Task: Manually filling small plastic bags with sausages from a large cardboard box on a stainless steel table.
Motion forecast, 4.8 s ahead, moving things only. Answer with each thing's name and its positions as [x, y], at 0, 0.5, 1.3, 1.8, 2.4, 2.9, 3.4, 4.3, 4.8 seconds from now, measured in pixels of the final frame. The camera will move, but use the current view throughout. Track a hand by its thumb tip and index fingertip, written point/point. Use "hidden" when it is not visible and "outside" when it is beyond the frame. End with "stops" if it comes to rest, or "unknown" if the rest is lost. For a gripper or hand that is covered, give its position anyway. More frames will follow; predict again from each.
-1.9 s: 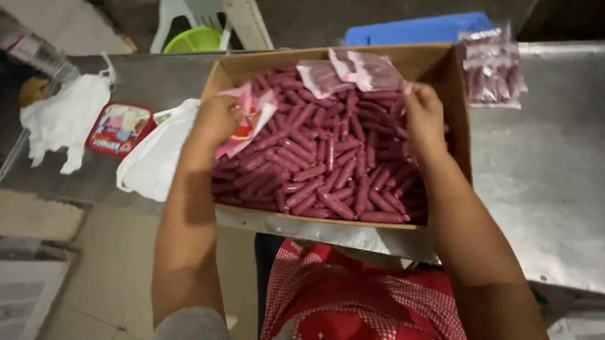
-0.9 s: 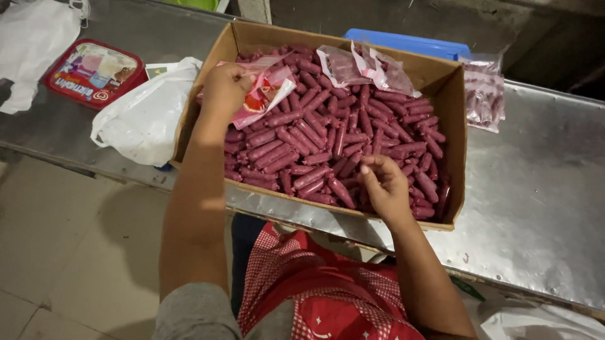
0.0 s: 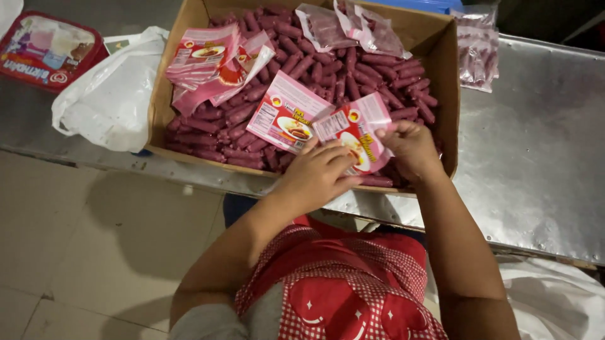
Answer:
pink printed plastic bag: [357, 132] [403, 129] [452, 116] [445, 125] [405, 128] [401, 131] [400, 132] [400, 130] [399, 125]
pink printed plastic bag: [286, 113] [286, 113] [286, 113] [312, 116] [230, 34] [219, 60] stops
left hand: [363, 180]/[357, 160] [397, 162]/[392, 146] [443, 124]/[435, 122] [300, 106]/[298, 68] [210, 30]/outside [258, 156]/[257, 121] [247, 146]/[252, 119] [274, 141]/[289, 116] [277, 133]/[285, 114]
right hand: [369, 133]/[373, 130] [393, 146]/[396, 140] [443, 118]/[451, 119] [477, 135]/[475, 120] [415, 127]/[417, 114] [412, 135]/[412, 119] [412, 135]/[412, 121] [409, 136]/[412, 119] [409, 130]/[409, 122]

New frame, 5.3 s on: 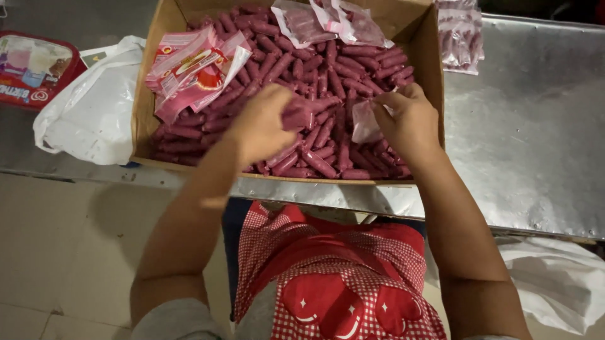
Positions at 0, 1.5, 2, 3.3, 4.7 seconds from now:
pink printed plastic bag: [369, 120] [361, 113] [351, 107] [363, 104] [380, 111]
handful of red sausages: [297, 112] [336, 107] [331, 104] [361, 102] [378, 107]
left hand: [294, 142]/[294, 113] [348, 135]/[348, 109] [349, 127]/[344, 110] [345, 122]/[348, 110] [367, 118]/[372, 100]
right hand: [376, 107]/[375, 100] [366, 90]/[362, 90] [358, 96]/[352, 94] [378, 89]/[370, 90] [397, 92]/[390, 92]

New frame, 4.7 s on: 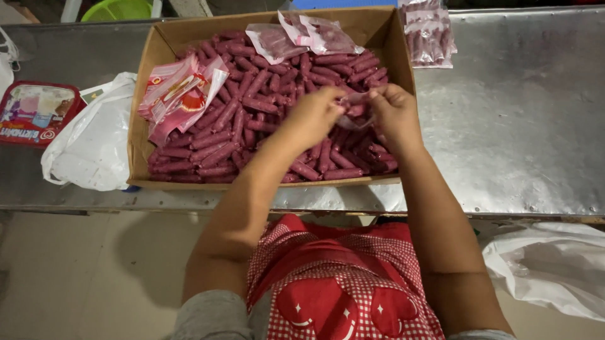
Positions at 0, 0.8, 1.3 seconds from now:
left hand: [342, 120]/[345, 103] [336, 110]/[344, 97] [346, 126]/[344, 117]
right hand: [371, 93]/[365, 95] [368, 86]/[361, 89] [353, 107]/[347, 105]

